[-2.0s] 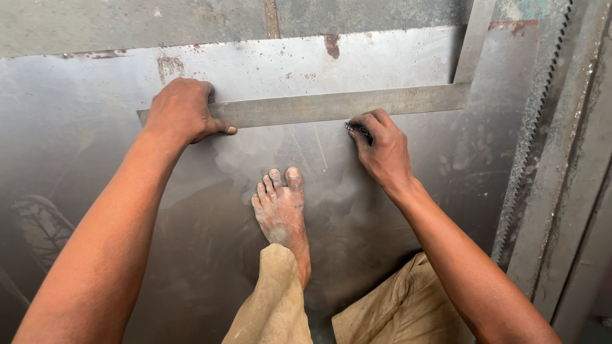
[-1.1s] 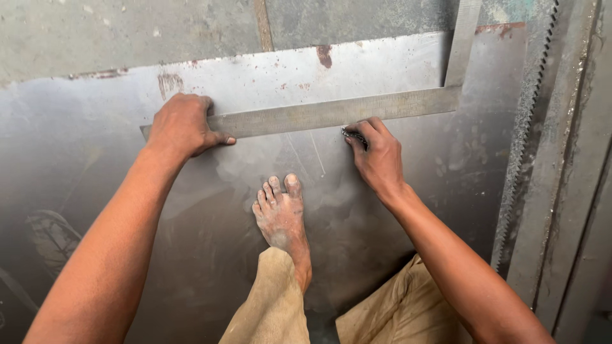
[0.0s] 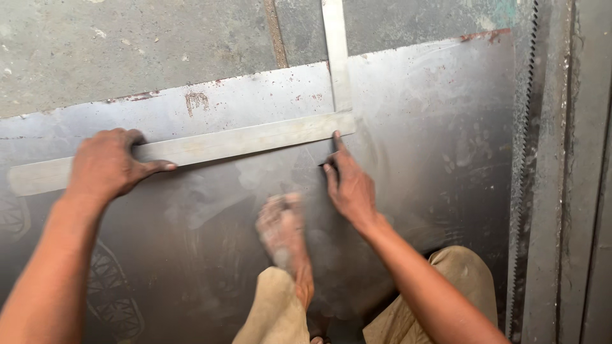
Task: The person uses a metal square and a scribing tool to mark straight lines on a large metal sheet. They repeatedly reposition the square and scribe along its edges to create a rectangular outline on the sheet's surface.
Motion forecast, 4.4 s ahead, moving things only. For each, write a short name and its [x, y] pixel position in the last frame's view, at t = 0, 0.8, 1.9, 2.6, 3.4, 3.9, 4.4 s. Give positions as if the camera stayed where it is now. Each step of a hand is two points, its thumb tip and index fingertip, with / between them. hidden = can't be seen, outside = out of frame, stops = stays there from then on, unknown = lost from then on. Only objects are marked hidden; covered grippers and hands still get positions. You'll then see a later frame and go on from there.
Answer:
L-shaped metal square: [229, 143] [235, 151] [225, 158] [226, 150] [232, 148] stops
small dark scribing tool: [328, 165] [330, 170] [321, 226] [302, 159] [303, 160] [313, 187] [305, 159]
left hand: [171, 171]/[136, 148] [174, 179]/[141, 160] [167, 180]/[136, 150] [171, 179]/[136, 151] [176, 176]/[145, 149] [174, 176]/[148, 148] [174, 173]/[143, 143]
right hand: [327, 166]/[332, 161] [329, 173]/[329, 163] [333, 222]/[323, 222] [302, 163]/[300, 157] [302, 163]/[300, 155] [316, 194]/[312, 192] [310, 161]/[307, 159]

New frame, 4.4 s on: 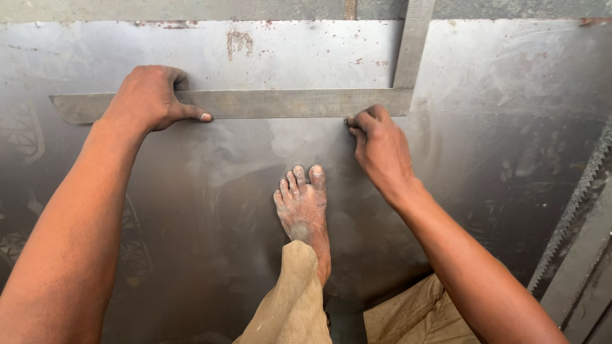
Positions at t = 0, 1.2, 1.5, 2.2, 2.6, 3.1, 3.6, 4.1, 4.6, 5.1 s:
L-shaped metal square: [273, 103] [269, 88] [267, 91] [270, 76] [254, 118] [395, 211] [383, 177] [392, 180] [397, 189] [412, 185]
small dark scribing tool: [351, 123] [385, 134] hidden hidden hidden [483, 212] [487, 206] [499, 217] [489, 220] [478, 247]
left hand: [207, 123]/[179, 87] [198, 105]/[173, 77] [203, 100]/[180, 68] [230, 97]/[201, 72] [249, 144]/[217, 129] [310, 235]/[290, 214] [307, 216]/[283, 196] [309, 212]/[295, 186] [320, 214]/[305, 185] [330, 209]/[319, 181]
right hand: [356, 126]/[354, 123] [397, 135]/[390, 124] [361, 110]/[362, 104] [376, 66]/[379, 59] [341, 57]/[339, 30] [483, 215]/[486, 210] [483, 214]/[485, 210] [491, 220]/[494, 211] [481, 221]/[485, 213] [491, 255]/[487, 256]

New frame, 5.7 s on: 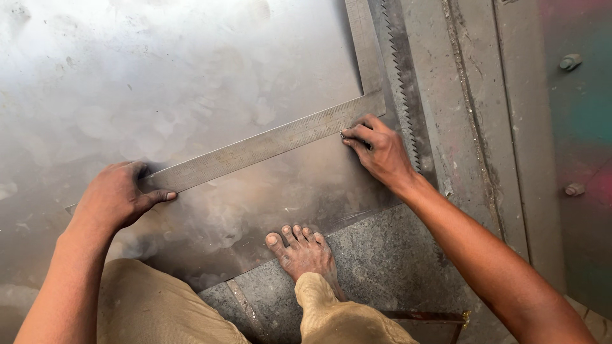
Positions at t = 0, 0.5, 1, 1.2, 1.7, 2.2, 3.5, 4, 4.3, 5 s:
L-shaped metal square: [268, 144] [252, 136] [187, 160] [233, 185] [229, 168] [234, 160] [217, 242] [201, 216] [225, 191] [206, 196]
small dark scribing tool: [351, 139] [360, 188] hidden hidden hidden hidden hidden [332, 259] [223, 235] [211, 226]
small rectangular metal tray: [427, 328] [427, 328] [428, 266] [432, 239] [344, 162] [330, 163] [467, 294] stops
left hand: [174, 197]/[154, 178] [164, 195]/[141, 173] [132, 264]/[128, 240] [180, 268]/[140, 258] [183, 213]/[154, 209] [182, 196]/[152, 202] [142, 291]/[113, 269] [119, 263]/[89, 237] [149, 210]/[129, 179] [136, 210]/[118, 178]
right hand: [346, 142]/[345, 133] [364, 192]/[360, 188] [439, 244]/[436, 232] [443, 218]/[448, 214] [360, 142]/[367, 138] [348, 147]/[356, 140] [310, 236]/[308, 231] [328, 260]/[330, 248] [225, 239]/[223, 228] [211, 229]/[209, 221]

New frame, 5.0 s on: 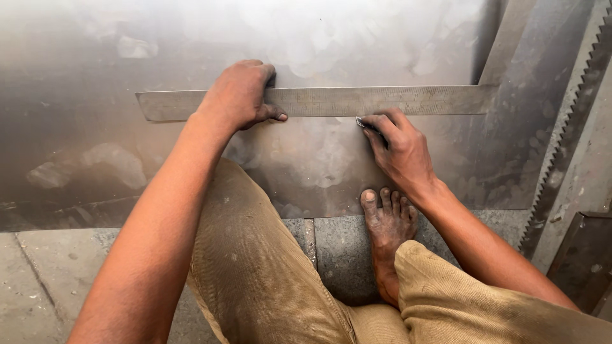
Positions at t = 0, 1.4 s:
L-shaped metal square: [354, 101] [359, 114]
small dark scribing tool: [367, 127] [388, 134]
left hand: [283, 119]/[267, 84] [288, 137]/[269, 107]
right hand: [366, 132]/[366, 120] [390, 137]/[387, 127]

